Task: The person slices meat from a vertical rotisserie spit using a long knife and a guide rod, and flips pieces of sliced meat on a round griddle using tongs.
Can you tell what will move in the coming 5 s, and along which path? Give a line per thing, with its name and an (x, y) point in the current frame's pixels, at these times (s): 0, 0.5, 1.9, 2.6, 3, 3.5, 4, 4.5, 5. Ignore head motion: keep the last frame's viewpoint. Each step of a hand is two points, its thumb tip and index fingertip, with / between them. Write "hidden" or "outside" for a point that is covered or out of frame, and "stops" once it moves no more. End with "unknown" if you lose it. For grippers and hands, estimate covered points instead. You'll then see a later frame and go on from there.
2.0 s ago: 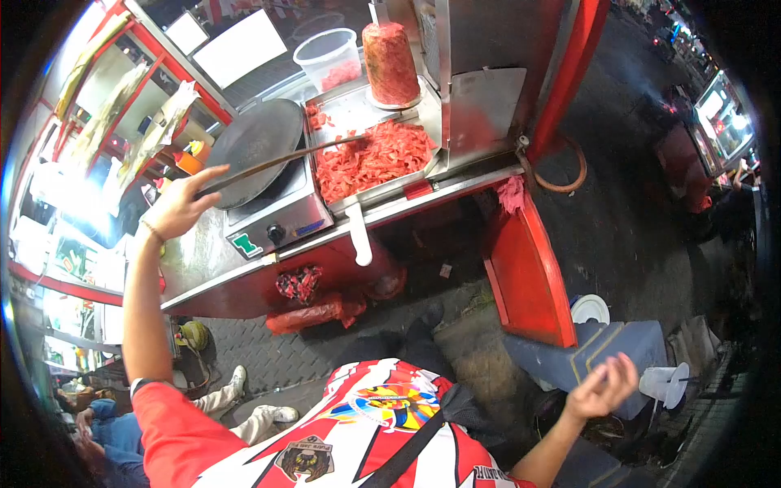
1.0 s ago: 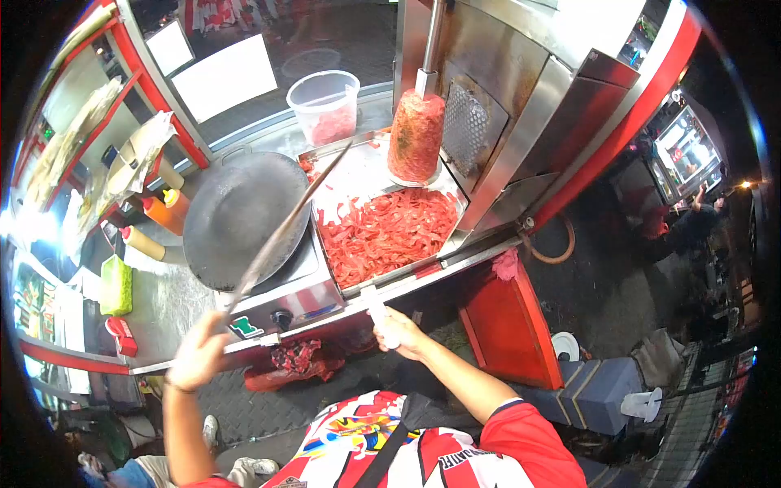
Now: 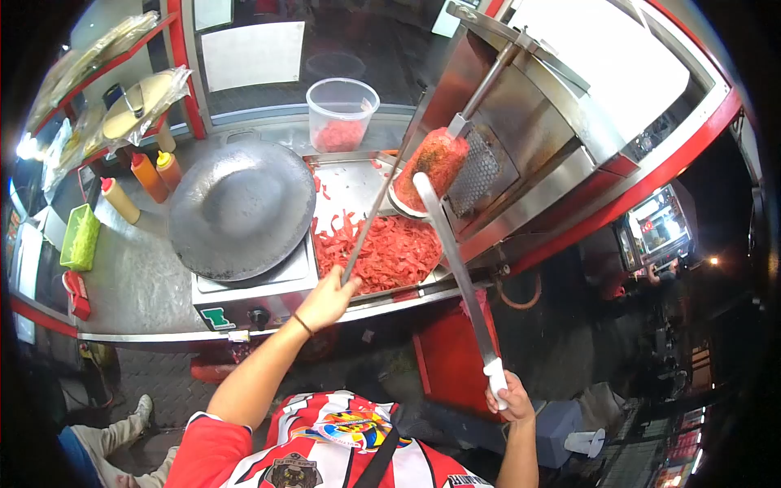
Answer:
long dark spatula (guide rod): (381, 201) (379, 221) (388, 223) (390, 218) stops
long knife with white handle: (465, 283) (443, 191) (442, 132) (447, 136) (442, 132) (437, 148) (438, 137) (440, 145) (429, 161)
left hand: (358, 279)/(345, 282) (368, 302)/(353, 301) (380, 307)/(364, 304) (383, 307)/(366, 302) (385, 307)/(367, 300) (386, 306)/(369, 300) (386, 308)/(368, 300) (387, 309)/(370, 303) (393, 306)/(375, 299)
right hand: (501, 390)/(491, 376) (434, 291)/(443, 277) (424, 221)/(438, 210) (424, 229)/(433, 221) (420, 227)/(430, 217) (422, 239)/(431, 231) (425, 225)/(436, 216) (425, 237)/(435, 227) (420, 255)/(429, 247)

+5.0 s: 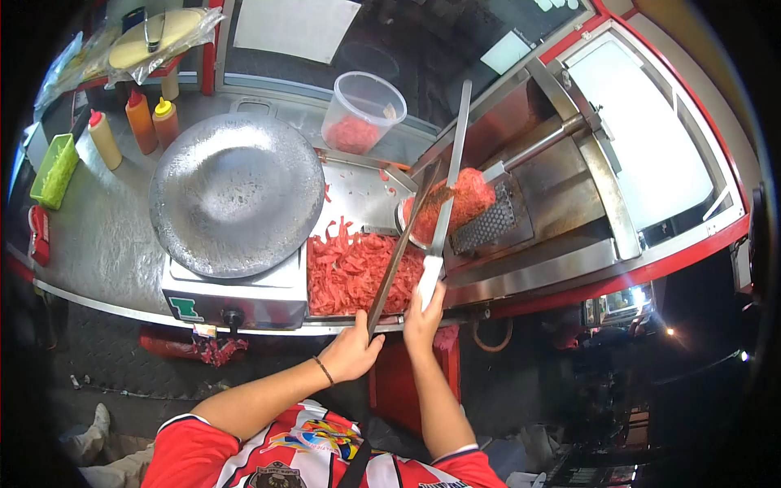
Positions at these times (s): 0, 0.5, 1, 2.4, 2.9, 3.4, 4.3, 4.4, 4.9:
long dark spatula (guide rod): (402, 246) (402, 246) (410, 253) (249, 180) (388, 254) (394, 254) (398, 246) stops
long knife with white handle: (449, 195) (436, 216) (431, 225) (442, 234) (455, 256) (465, 197) (432, 232) (434, 223) (424, 231)
left hand: (381, 337)/(362, 324) (384, 336)/(366, 325) (395, 351)/(382, 339) (217, 344)/(217, 327) (358, 340)/(340, 337) (372, 350)/(351, 342) (383, 340)/(362, 332) stops
right hand: (417, 288)/(426, 281) (407, 309)/(417, 301) (395, 314)/(408, 306) (421, 356)/(431, 343) (422, 367)/(432, 356) (426, 289)/(439, 279) (401, 325)/(409, 317) (403, 319)/(412, 311) (398, 328)/(406, 320)

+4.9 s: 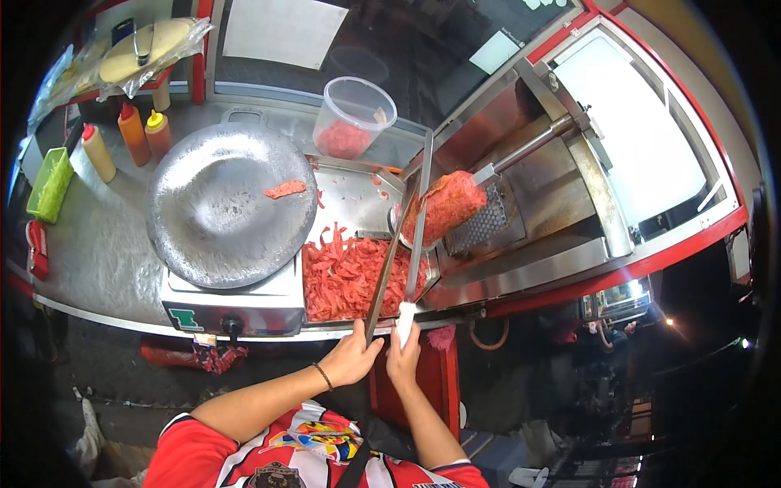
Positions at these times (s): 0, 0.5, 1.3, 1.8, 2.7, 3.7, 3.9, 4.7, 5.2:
long dark spatula (guide rod): (392, 253) (397, 258) (205, 212) (373, 259) (384, 243) (389, 260) (389, 257) (390, 254) (387, 261)
long knife with white handle: (417, 234) (406, 251) (352, 224) (457, 237) (472, 217) (457, 208) (458, 193) (428, 237) (423, 237)
left hand: (381, 340)/(361, 333) (392, 343)/(392, 350) (168, 343)/(151, 330) (351, 336)/(341, 328) (365, 319)/(352, 311) (372, 352)/(355, 340) (373, 353)/(358, 341) (375, 345)/(360, 336) (376, 346)/(360, 338)
right hand: (394, 331)/(403, 322) (382, 343)/(392, 333) (364, 345)/(373, 327) (421, 349)/(431, 337) (425, 324)/(436, 311) (411, 302)/(421, 293) (415, 290)/(424, 281) (401, 326)/(410, 317) (401, 331)/(411, 322)

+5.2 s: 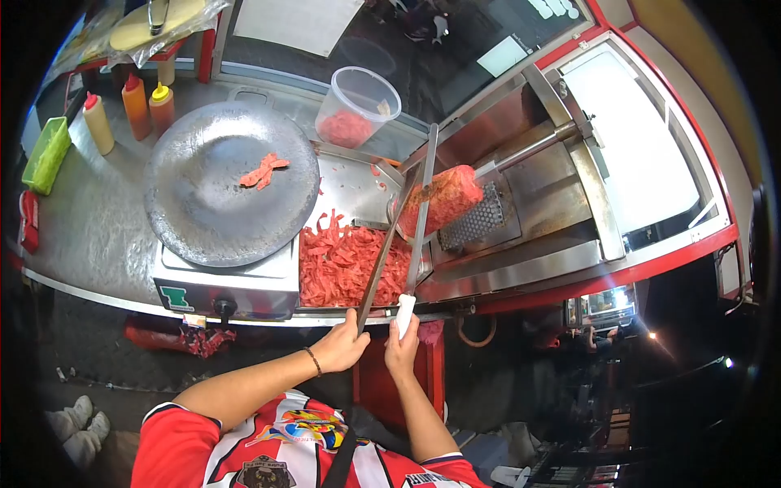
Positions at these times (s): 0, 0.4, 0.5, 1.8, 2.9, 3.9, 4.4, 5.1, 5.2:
long dark spatula (guide rod): (384, 250) (392, 257) (396, 253) (70, 207) (343, 266) (402, 218) (416, 270) (420, 237) (413, 264)
long knife with white handle: (420, 229) (416, 232) (414, 233) (412, 219) (413, 358) (395, 364) (391, 370) (394, 365) (407, 352)
left hand: (368, 334)/(353, 326) (376, 345)/(371, 340) (382, 348)/(380, 342) (37, 342)/(23, 272) (294, 329)/(285, 291) (377, 247)/(360, 229) (401, 304)/(382, 278) (391, 272)/(372, 261) (387, 304)/(369, 292)
right hand: (393, 322)/(403, 314) (387, 325)/(397, 317) (383, 326)/(393, 317) (386, 350)/(396, 334) (460, 418)/(446, 416) (447, 409)/(434, 409) (445, 411)/(431, 411) (447, 411)/(433, 408) (458, 408)/(445, 403)

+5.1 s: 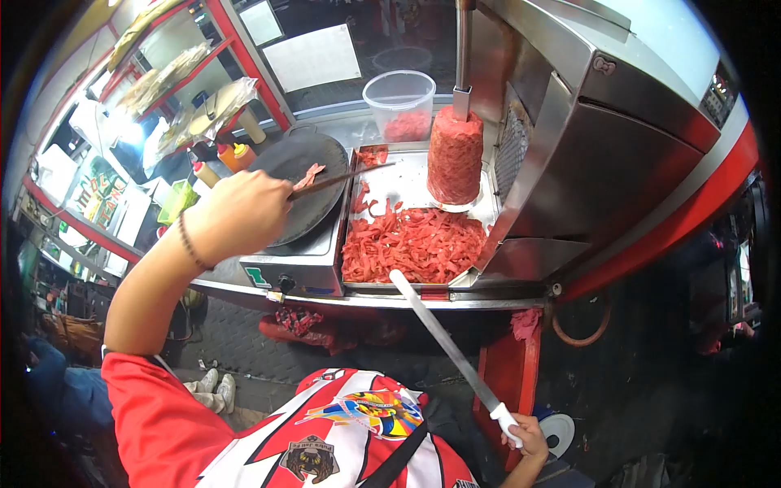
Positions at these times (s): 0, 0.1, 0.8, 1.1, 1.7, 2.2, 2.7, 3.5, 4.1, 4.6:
long dark spatula (guide rod): (332, 182) (324, 206) (292, 246) (282, 249) (272, 251) (292, 227) (293, 244) (273, 245) (339, 245) (352, 247)
long knife with white handle: (459, 357) (469, 341) (408, 255) (409, 240) (407, 255) (405, 223) (409, 238) (451, 323) (447, 332) (442, 371)
left hand: (279, 210)/(275, 206) (270, 233)/(269, 227) (242, 284)/(240, 278) (236, 288)/(234, 283) (227, 284)/(224, 281) (245, 274)/(240, 270) (242, 275)/(239, 275) (228, 266)/(232, 254) (316, 306)/(321, 275) (317, 321)/(320, 275)
right hand: (509, 427)/(500, 420) (518, 425)/(509, 415) (478, 313)/(485, 292) (467, 296)/(475, 276) (475, 315)/(479, 293) (458, 276)/(466, 255) (462, 295)/(470, 273) (536, 401)/(525, 390) (517, 405)/(509, 397) (475, 455)/(473, 446)

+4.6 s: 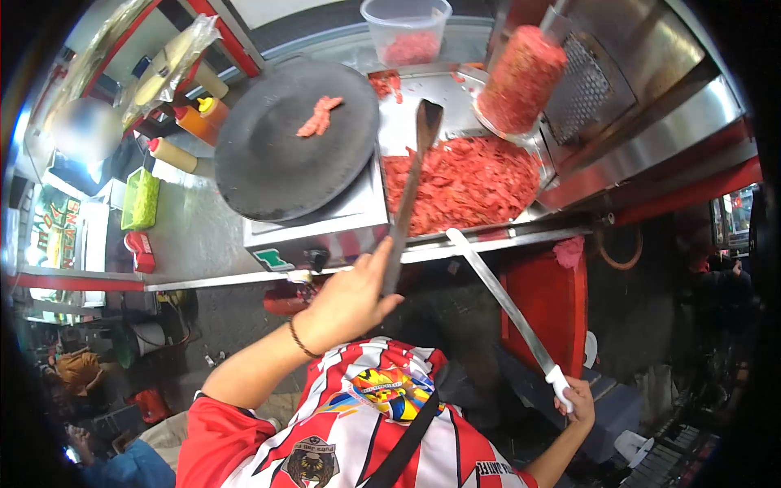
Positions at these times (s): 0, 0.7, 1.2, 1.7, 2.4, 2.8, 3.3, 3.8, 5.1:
long dark spatula (guide rod): (410, 195) (389, 220) stops
long knife with white handle: (514, 315) (484, 339) (439, 248) stops
metal tongs: (165, 65) (165, 65) (165, 65) (165, 65) (165, 65) (165, 65) (153, 61) (193, 50) (432, 403)
thin slice of red meat: (314, 123) (314, 123) (314, 123) (314, 123) (314, 123) (314, 123) (314, 123) (314, 123) (394, 364)
thin slice of red meat: (323, 112) (323, 112) (323, 112) (323, 112) (323, 112) (323, 112) (323, 112) (323, 112) (410, 355)
left hand: (393, 302)/(382, 241) (207, 218)/(210, 211) (226, 199)/(224, 192) (317, 334)/(321, 338) (266, 330)/(263, 326) (253, 363)/(257, 358) (244, 366)/(247, 364) (236, 342)/(238, 337) (246, 354)/(248, 351)
right hand: (565, 391)/(554, 382) (498, 422)/(493, 415) (454, 298)/(449, 288) (488, 298)/(475, 292) (381, 234)/(388, 219) (159, 134)/(162, 115) (157, 70)/(165, 56) (195, 61)/(214, 37) (450, 441)/(454, 432)

